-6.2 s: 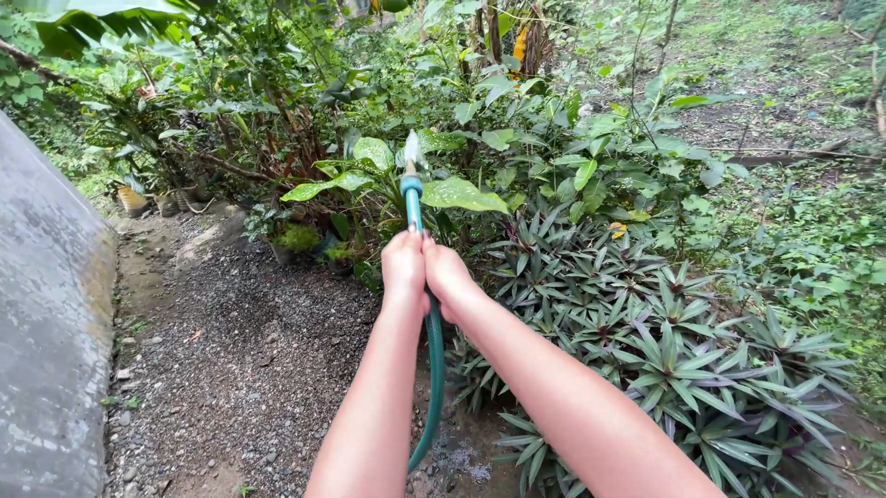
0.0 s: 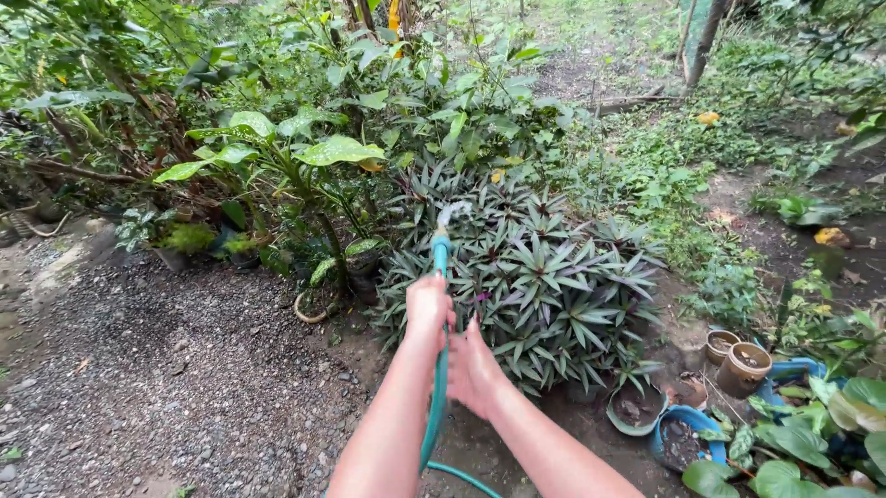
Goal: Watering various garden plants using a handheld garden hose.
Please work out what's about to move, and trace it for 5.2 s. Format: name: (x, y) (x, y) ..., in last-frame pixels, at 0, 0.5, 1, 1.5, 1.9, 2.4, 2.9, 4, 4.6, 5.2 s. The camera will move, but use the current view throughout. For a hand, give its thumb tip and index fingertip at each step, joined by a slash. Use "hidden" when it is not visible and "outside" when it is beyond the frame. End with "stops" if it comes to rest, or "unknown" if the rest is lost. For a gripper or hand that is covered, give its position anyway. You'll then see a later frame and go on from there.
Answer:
green garden hose with nozzle: (443, 339) (446, 309) (596, 273) (745, 273) (724, 368) (761, 405) (773, 389) (767, 405) (867, 413) (853, 436)
left hand: (439, 278)/(450, 283) (426, 220)/(443, 228) (512, 214)/(533, 219) (638, 229)/(652, 214) (679, 309)/(702, 312) (709, 347)/(731, 359) (734, 319)/(734, 317) (738, 335)/(740, 335) (817, 355)/(829, 353) (813, 382)/(826, 385)
right hand: (475, 329)/(415, 354) (450, 427)/(442, 463) (750, 335)/(772, 383) outside (796, 325)/(747, 335) (762, 356)/(717, 363) (772, 337)/(730, 347) (772, 335)/(732, 343) (854, 345)/(810, 357) (838, 376)/(797, 388)

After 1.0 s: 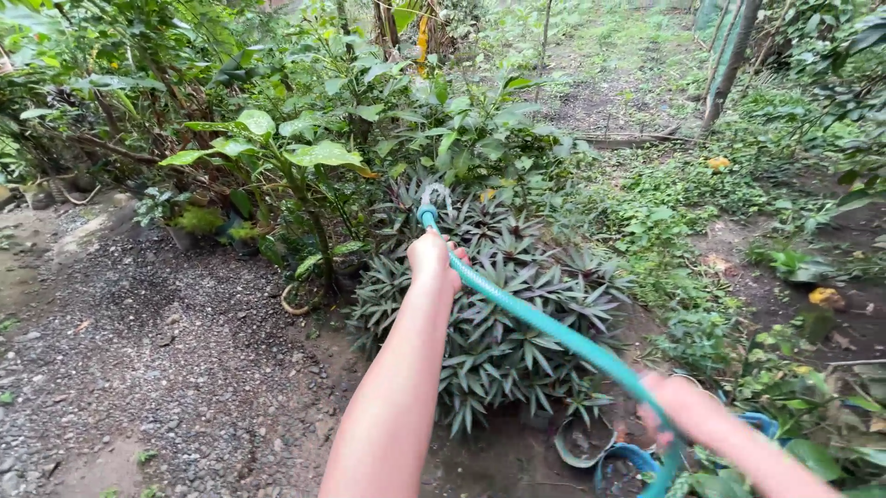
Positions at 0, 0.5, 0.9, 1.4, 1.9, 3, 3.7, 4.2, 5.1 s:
green garden hose with nozzle: (498, 295) (617, 309) (602, 400) (624, 438) (638, 425) (636, 441) (729, 462) (713, 482) outside
left hand: (428, 231)/(445, 237) (523, 256)/(536, 244) (569, 338)/(590, 343) (595, 378)/(611, 392) (616, 354)/(622, 353) (629, 371)/(635, 373) (698, 401)/(711, 400) (690, 426)/(703, 430) (680, 466)/(695, 472)
right hand: (639, 372)/(648, 421) (881, 355)/outside (655, 364)/(621, 370) (617, 388)/(587, 391) (632, 372)/(603, 379) (634, 371)/(607, 376) (714, 391)/(682, 399) (696, 420)/(666, 428) (695, 456)/(668, 466)

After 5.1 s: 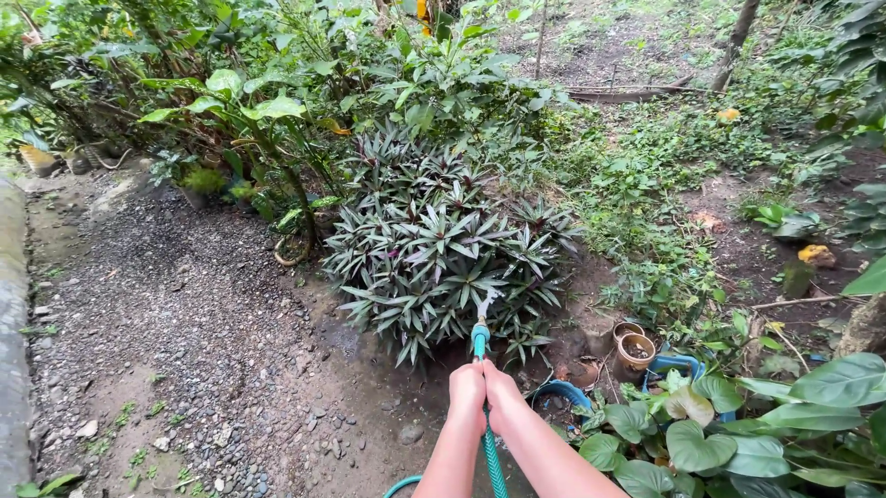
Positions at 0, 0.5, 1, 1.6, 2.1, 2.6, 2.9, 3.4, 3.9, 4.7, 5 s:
green garden hose with nozzle: (485, 405) (435, 413) (410, 401) (406, 362) (370, 303) (302, 321) (298, 319) (342, 326) (392, 339) (394, 420) (397, 468)
left hand: (482, 368)/(492, 372) (427, 369)/(439, 370) (394, 353)/(409, 355) (391, 304)/(406, 302) (347, 232)/(365, 234) (291, 261)/(304, 264) (283, 257)/(299, 258) (326, 258)/(341, 262) (364, 281)/(382, 285) (373, 350)/(391, 356) (375, 378)/(394, 387)
right hand: (457, 349)/(449, 360) (402, 358)/(397, 370) (377, 350)/(374, 364) (377, 310)/(374, 327) (360, 244)/(358, 264) (283, 268)/(286, 287) (283, 257)/(284, 278) (325, 261)/(325, 283) (366, 283)/(367, 304) (362, 369)/(366, 379) (377, 390)/(371, 407)

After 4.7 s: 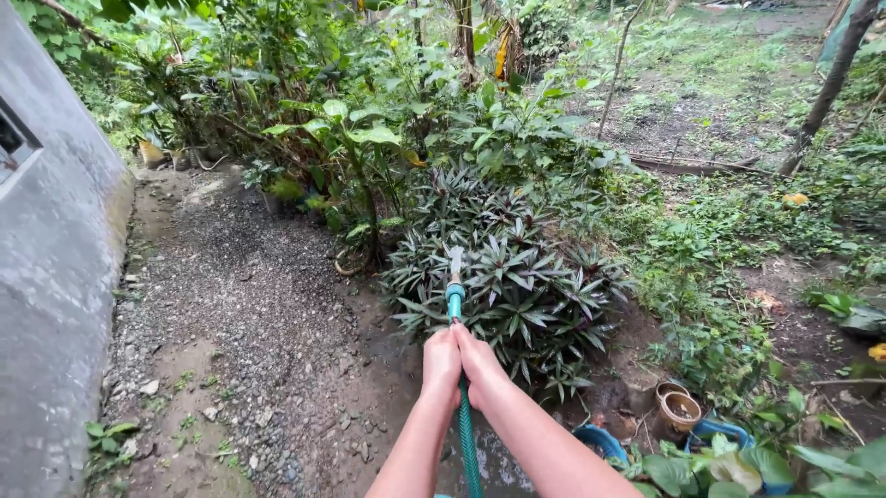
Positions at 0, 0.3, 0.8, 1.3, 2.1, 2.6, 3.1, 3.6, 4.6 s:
green garden hose with nozzle: (461, 378) (463, 410) (489, 411) (581, 418) (660, 472) (542, 444) (491, 442) (549, 427) (586, 442)
left hand: (448, 321)/(462, 328) (453, 336)/(468, 346) (486, 335)/(500, 349) (569, 336)/(586, 350) (620, 386)/(641, 398) (521, 367)/(539, 380) (482, 368)/(497, 382) (532, 350)/(549, 364) (572, 361)/(590, 377)
right hand: (448, 323)/(443, 339) (461, 337)/(449, 357) (500, 337)/(484, 357) (568, 330)/(552, 350) (637, 400)/(616, 426) (530, 375)/(519, 404) (486, 381)/(471, 411) (525, 350)/(514, 369) (585, 366)/(556, 386)

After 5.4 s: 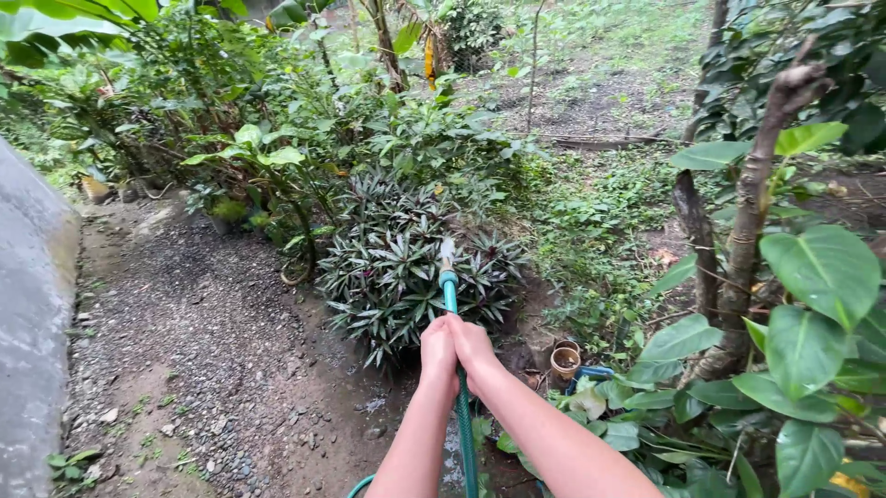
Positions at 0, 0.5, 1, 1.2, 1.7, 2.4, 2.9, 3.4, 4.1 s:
green garden hose with nozzle: (460, 371) (466, 377) (436, 415) (417, 446) outside outside outside outside outside
left hand: (457, 321)/(466, 331) (465, 329)/(473, 338) (441, 365)/(447, 377) (424, 393)/(430, 406) (371, 450)/(374, 466) outside outside outside outside
right hand: (438, 318)/(435, 329) (448, 327)/(445, 340) (431, 368)/(421, 383) (413, 395)/(405, 410) (357, 451)/(351, 464) outside outside outside outside

